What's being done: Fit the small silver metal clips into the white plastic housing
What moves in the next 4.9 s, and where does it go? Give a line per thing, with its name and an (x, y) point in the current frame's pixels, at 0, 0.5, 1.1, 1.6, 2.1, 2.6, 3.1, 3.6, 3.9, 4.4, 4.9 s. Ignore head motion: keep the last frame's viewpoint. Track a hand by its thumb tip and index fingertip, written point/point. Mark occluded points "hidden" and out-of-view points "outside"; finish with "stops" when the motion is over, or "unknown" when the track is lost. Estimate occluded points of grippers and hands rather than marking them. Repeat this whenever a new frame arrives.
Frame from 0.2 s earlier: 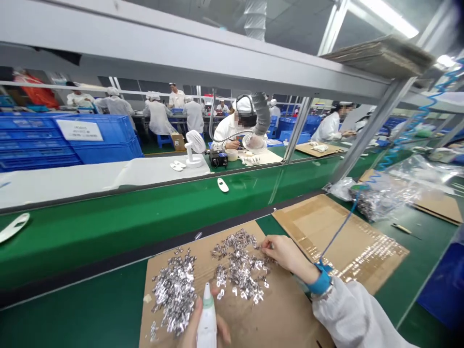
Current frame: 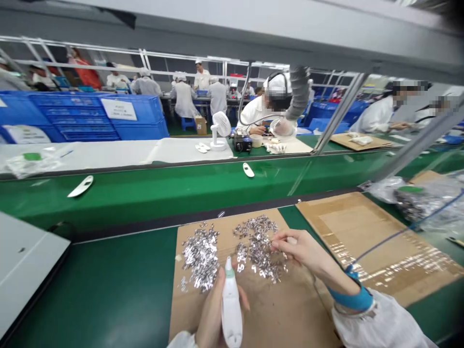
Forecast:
white plastic housing: (231, 307) (232, 309) (236, 317) (235, 332) (235, 326) (236, 325) (228, 310) (226, 310) (240, 337) outside (248, 344)
cream-handled pressing tool: (291, 241) (254, 284) (259, 249) (252, 248) (247, 248) (241, 247) (247, 283) (265, 260) (264, 255) hidden hidden
left hand: (223, 267)/(237, 263) (219, 269)/(234, 265) (229, 274)/(244, 270) (234, 287)/(247, 282) (232, 277)/(247, 279) (231, 277)/(247, 279) (219, 268)/(239, 289) (213, 271)/(231, 270) (233, 294)/(245, 301) (253, 319)/(263, 317) (251, 314)/(260, 316)
right hand: (272, 241)/(270, 247) (233, 293)/(234, 296) (242, 252)/(240, 257) (224, 263)/(223, 264) (230, 258)/(227, 262) (232, 253)/(232, 256) (230, 289)/(226, 295) (252, 261)/(250, 265) (252, 255)/(250, 258) (245, 259)/(243, 262) (219, 252)/(216, 256)

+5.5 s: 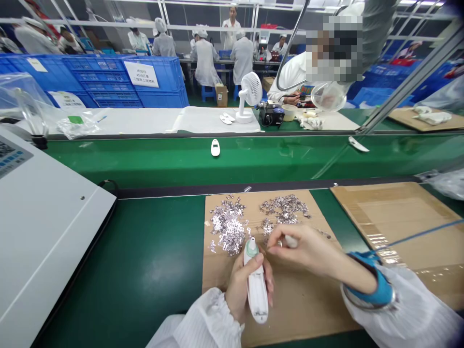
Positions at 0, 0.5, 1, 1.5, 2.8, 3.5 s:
white plastic housing: (256, 282) (255, 277) (256, 275) (255, 273) stops
cream-handled pressing tool: (291, 241) (292, 256) (291, 250) (273, 257) (261, 251) (276, 258)
left hand: (262, 250)/(263, 254) (269, 257)/(259, 250) (257, 245)/(262, 242) (247, 239)/(265, 247) (243, 239)/(261, 258) (245, 240)/(263, 254)
right hand: (270, 247)/(271, 249) (270, 260)/(272, 266) (272, 252)/(273, 259) (256, 258)/(258, 266) (294, 210)/(302, 254) (312, 215)/(315, 262)

